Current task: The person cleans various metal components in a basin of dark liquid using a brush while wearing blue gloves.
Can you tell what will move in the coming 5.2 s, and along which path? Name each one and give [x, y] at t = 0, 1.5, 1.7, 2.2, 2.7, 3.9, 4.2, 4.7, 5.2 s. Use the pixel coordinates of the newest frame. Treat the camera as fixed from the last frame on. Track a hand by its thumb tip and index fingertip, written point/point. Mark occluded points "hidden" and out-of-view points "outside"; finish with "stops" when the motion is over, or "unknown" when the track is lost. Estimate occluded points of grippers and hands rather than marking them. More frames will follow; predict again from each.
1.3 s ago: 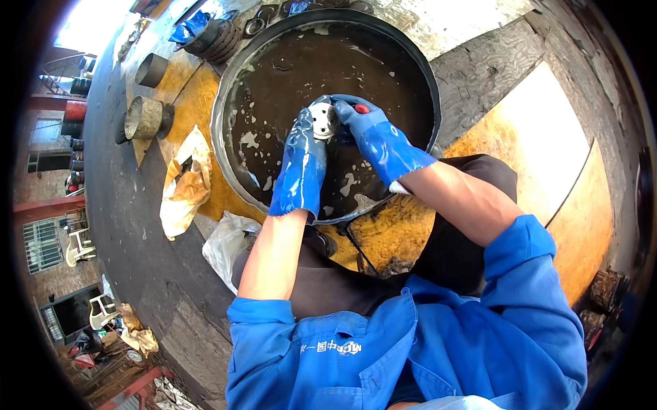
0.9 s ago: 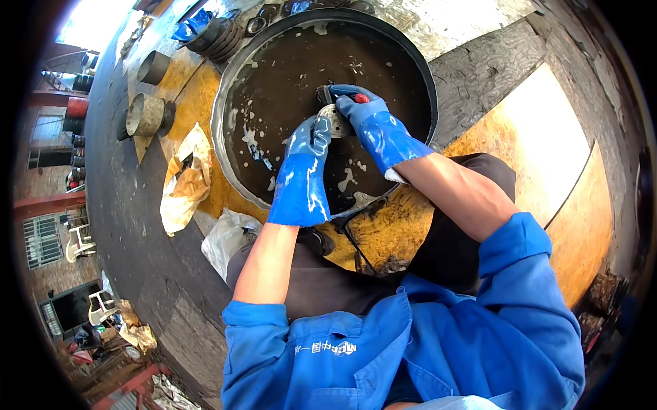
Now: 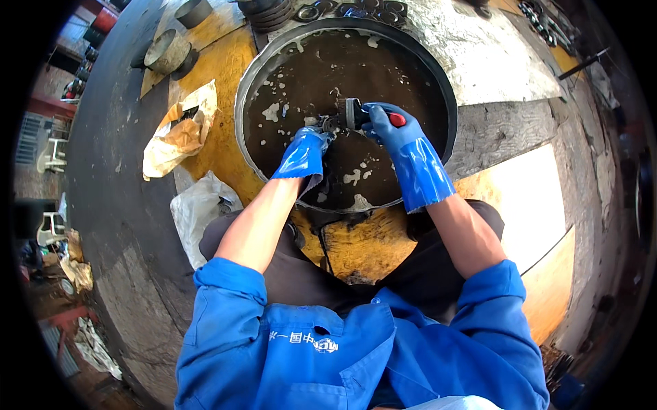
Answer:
red-handled brush: [363, 116] [384, 102] [376, 103] [367, 119] [390, 100] [389, 109] [385, 106] [390, 99] [390, 97]
round perforated metal disc: [331, 124] [341, 99] [338, 99] [331, 96] [335, 94] hidden hidden hidden hidden
left hand: [327, 138]/[326, 137] [334, 107]/[342, 107] [328, 107]/[343, 109] [326, 101]/[342, 99] [335, 102]/[339, 102] [178, 164]/[182, 159] [258, 104]/[253, 94] [309, 144]/[302, 127] [301, 133]/[296, 116]
right hand: [372, 109]/[366, 109] [409, 99]/[394, 96] [405, 100]/[388, 97] [388, 113]/[374, 112] [415, 102]/[405, 99] [404, 107]/[400, 103] [393, 107]/[390, 103] stops

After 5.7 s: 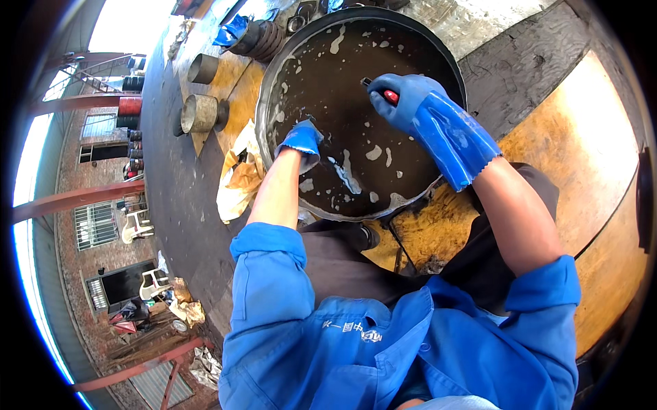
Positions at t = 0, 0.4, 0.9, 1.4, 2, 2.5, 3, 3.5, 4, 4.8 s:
red-handled brush: [373, 88] [377, 87] [369, 90] [377, 85] [372, 89] [375, 87] [372, 91] [371, 91] [368, 104] [337, 127]
square metal housing with round recess: hidden hidden hidden hidden hidden hidden hidden hidden [332, 130] [327, 150]
left hand: [312, 143]/[311, 139] [311, 134]/[309, 129] [315, 149]/[313, 143] [317, 142]/[313, 139] [328, 153]/[323, 151] [312, 150]/[305, 154] [313, 146]/[312, 151] [319, 140]/[320, 150] [344, 128]/[335, 132] [311, 158]/[312, 144]

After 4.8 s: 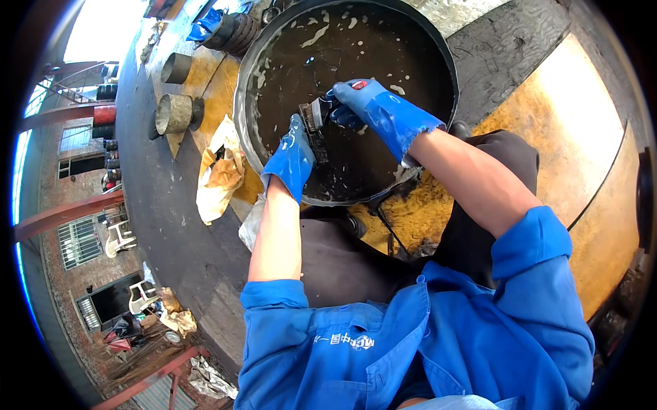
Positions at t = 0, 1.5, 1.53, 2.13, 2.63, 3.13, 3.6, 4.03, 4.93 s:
red-handled brush: [325, 107] [324, 111] [325, 109] [334, 122] [340, 107] [332, 115] [351, 126] [355, 109] [355, 106]
left hand: [296, 144]/[297, 129] [305, 145]/[306, 128] [305, 145]/[307, 128] [311, 143]/[316, 130] [324, 147]/[319, 141] [307, 122]/[315, 121] [313, 122]/[324, 118] [309, 117]/[328, 113] [308, 121]/[319, 119]
right hand: [326, 90]/[323, 103] [334, 115]/[331, 111] [335, 113]/[331, 109] [336, 121]/[338, 124] [344, 105]/[346, 103] [338, 110]/[335, 113] [353, 120]/[355, 123] [354, 110]/[353, 110] [354, 109]/[355, 106]

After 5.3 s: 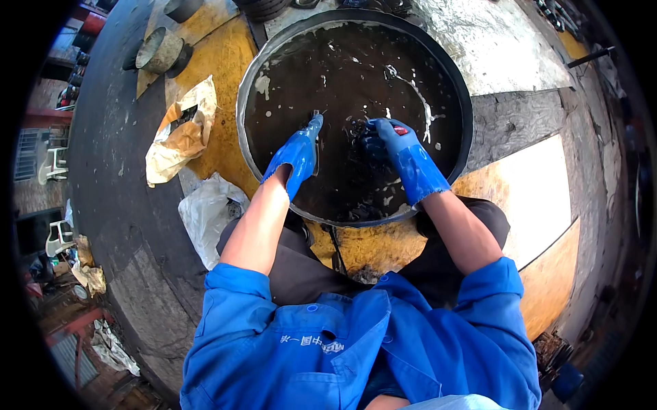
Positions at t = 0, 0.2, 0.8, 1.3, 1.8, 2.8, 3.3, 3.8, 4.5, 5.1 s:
red-handled brush: [372, 129] [359, 125] [359, 130] [356, 117] [354, 135] [341, 131] [348, 125] [350, 132] [356, 133] [353, 127]
square metal housing with round recess: [316, 137] [323, 135] [320, 125] [321, 116] [320, 114] [317, 123] [315, 127] [310, 124] stops
left hand: [310, 141]/[319, 122] [309, 149]/[323, 128] [304, 107]/[304, 119] [301, 101]/[306, 114] [307, 105]/[302, 116] [296, 99]/[303, 115] [300, 120]/[307, 116] [312, 116]/[305, 130] [313, 116]/[311, 129] [300, 114]/[308, 125]
right hand: [375, 122]/[364, 128] [375, 117]/[360, 121] [368, 131]/[362, 132] [360, 127]/[358, 119] [376, 114]/[358, 127] [355, 123]/[347, 124] [356, 125]/[350, 118] [350, 130]/[352, 135] [356, 136]/[357, 137] [358, 133]/[359, 134]

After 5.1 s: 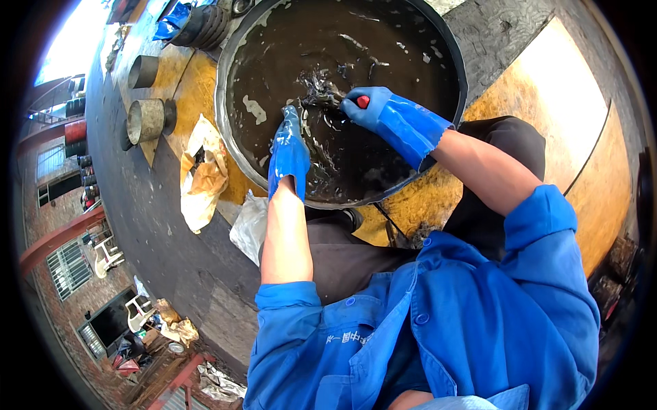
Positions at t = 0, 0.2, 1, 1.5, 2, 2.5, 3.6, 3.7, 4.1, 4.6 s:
red-handled brush: [337, 100] [337, 93] [328, 120] [342, 108] [320, 109] [329, 116] [326, 106] [329, 100] [338, 70] [325, 123]
square metal housing with round recess: [299, 119] [297, 119] [298, 119] [300, 120] [300, 119] [304, 124] [291, 99] [288, 101] [285, 96] [276, 100]
left hand: [283, 113]/[299, 117] [275, 113]/[296, 117] [273, 121]/[281, 113] [277, 115]/[297, 114] [292, 107]/[307, 108] [293, 106]/[307, 112] [259, 93]/[265, 98] [254, 96]/[262, 103] [242, 100]/[256, 103] [237, 112]/[256, 103]
right hand: [343, 105]/[347, 103] [336, 90]/[337, 96] [342, 129]/[334, 123] [345, 107]/[347, 105] [327, 103]/[325, 105] [334, 116]/[331, 115] [334, 110]/[329, 106] [337, 100]/[331, 96] [348, 60]/[340, 63] [334, 122]/[328, 121]

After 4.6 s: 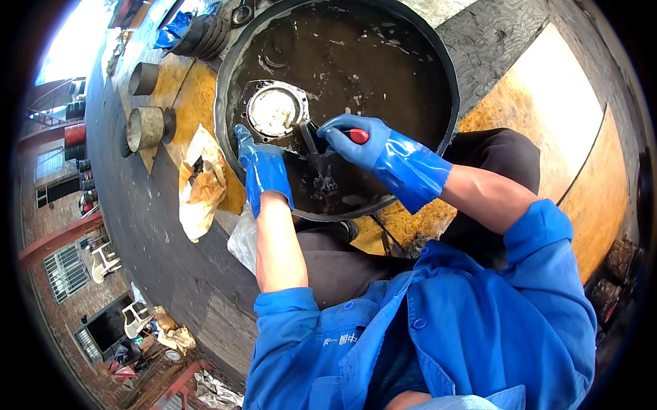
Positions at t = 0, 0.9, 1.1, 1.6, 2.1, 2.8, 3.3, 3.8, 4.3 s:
red-handled brush: [321, 136] [318, 97] [304, 128] [319, 125] [335, 123] [337, 117] [327, 118] [335, 84] [328, 140]
square metal housing with round recess: [274, 112] [306, 125] [305, 143] [295, 122] [291, 118] [300, 120] [306, 118] [299, 116] [286, 112]
left hand: [237, 123]/[254, 114] [285, 115]/[298, 120] [288, 116]/[306, 119] [272, 115]/[297, 112] [257, 119]/[277, 114] [273, 122]/[290, 121] [278, 116]/[292, 123] [262, 112]/[276, 116] [243, 119]/[261, 109]
right hand: [331, 135]/[325, 134] [325, 105]/[321, 99] [315, 137]/[306, 130] [334, 139]/[325, 132] [346, 134]/[339, 128] [335, 108]/[336, 118] [335, 98]/[327, 108] [343, 80]/[341, 78] [335, 138]/[331, 134]

